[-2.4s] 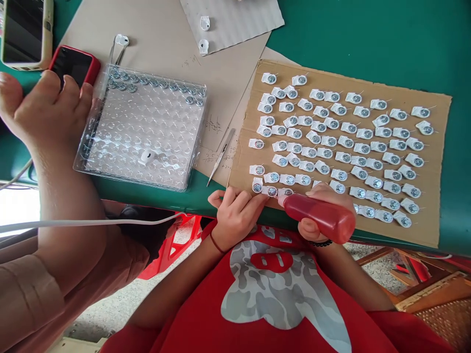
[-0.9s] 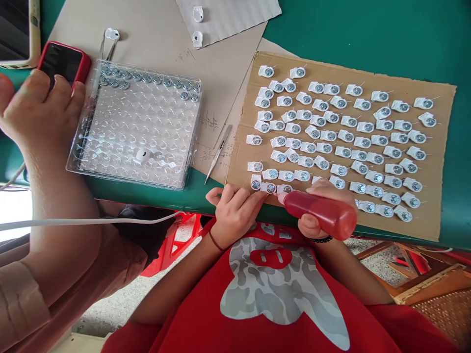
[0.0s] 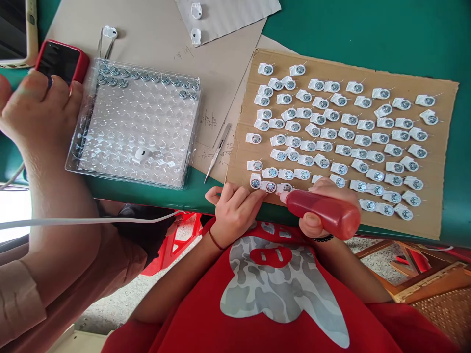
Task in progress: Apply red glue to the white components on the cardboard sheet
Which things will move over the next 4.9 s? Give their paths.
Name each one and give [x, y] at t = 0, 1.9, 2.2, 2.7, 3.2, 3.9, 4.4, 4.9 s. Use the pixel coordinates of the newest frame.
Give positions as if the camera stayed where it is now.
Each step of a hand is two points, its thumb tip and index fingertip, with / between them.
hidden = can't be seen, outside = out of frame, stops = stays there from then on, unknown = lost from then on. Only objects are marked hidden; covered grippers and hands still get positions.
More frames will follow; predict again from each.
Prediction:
red glue squeeze bottle: [322, 211] [425, 117] [369, 140] [319, 157] [446, 125] [351, 148] [377, 153] [366, 156]
left hand: [259, 197]/[263, 192] [243, 191]/[244, 183] [265, 200]/[254, 172] [263, 197]/[255, 171] [270, 196]/[269, 177] [275, 197]/[270, 174] [281, 204]/[273, 177] [282, 207]/[275, 179]
right hand: [302, 215]/[303, 195] [468, 109]/[383, 107] [375, 132]/[353, 122] [316, 158]/[306, 142] [466, 116]/[404, 114] [344, 145]/[323, 142] [359, 144]/[336, 153] [361, 152]/[340, 141]

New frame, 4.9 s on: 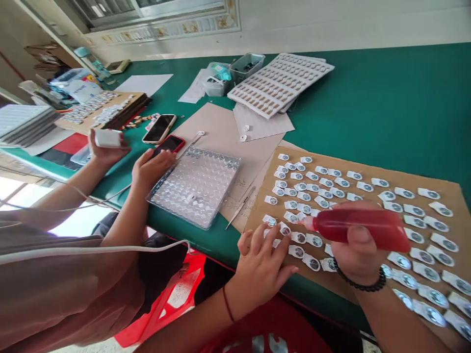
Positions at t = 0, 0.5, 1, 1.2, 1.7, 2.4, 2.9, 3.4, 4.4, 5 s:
red glue squeeze bottle: [356, 227] [360, 223] [321, 215] [317, 215] [315, 215] [315, 214] [316, 215] [317, 216] [320, 217] [324, 214]
left hand: [298, 269]/[292, 238] [294, 258]/[290, 233] [293, 255]/[289, 232] [293, 255]/[290, 232] [292, 255]/[290, 232] [291, 254]/[290, 231] [291, 253]/[290, 232] [290, 252]/[289, 233] [290, 252]/[289, 233] [289, 251]/[283, 227]
right hand: [348, 223]/[338, 213] [349, 220]/[339, 210] [299, 210]/[305, 214] [295, 211]/[303, 215] [293, 211]/[303, 214] [295, 209]/[303, 211] [294, 211]/[303, 211] [293, 212]/[301, 213] [293, 214]/[304, 214] [301, 209]/[309, 213]

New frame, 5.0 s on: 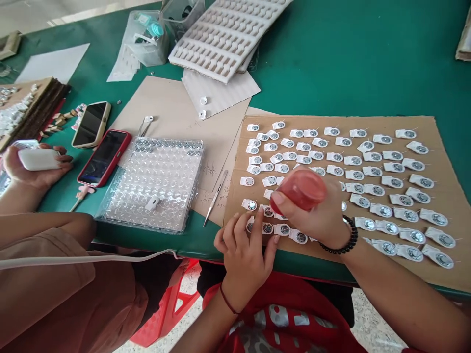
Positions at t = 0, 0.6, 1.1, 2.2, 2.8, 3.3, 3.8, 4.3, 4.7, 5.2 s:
red glue squeeze bottle: [299, 192] [291, 196] [285, 201] [288, 196] [287, 197] [287, 195] [287, 194] stops
right hand: [271, 193]/[282, 194] [264, 199]/[275, 195] [263, 204]/[274, 197] [261, 203]/[274, 196] [263, 204]/[274, 195] [264, 199]/[274, 193] [265, 199]/[274, 193] stops

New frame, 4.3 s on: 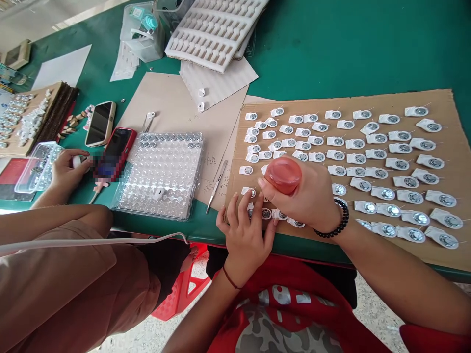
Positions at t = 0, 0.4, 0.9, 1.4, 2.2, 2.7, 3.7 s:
red glue squeeze bottle: [282, 176] [282, 175] [281, 176] [281, 176] [282, 174] [284, 172] [286, 167]
right hand: [261, 181]/[270, 174] [261, 181]/[269, 174] [260, 182]/[269, 174] [260, 181]/[268, 173] [261, 178]/[270, 171] [262, 175]/[270, 169] [262, 171]/[274, 167]

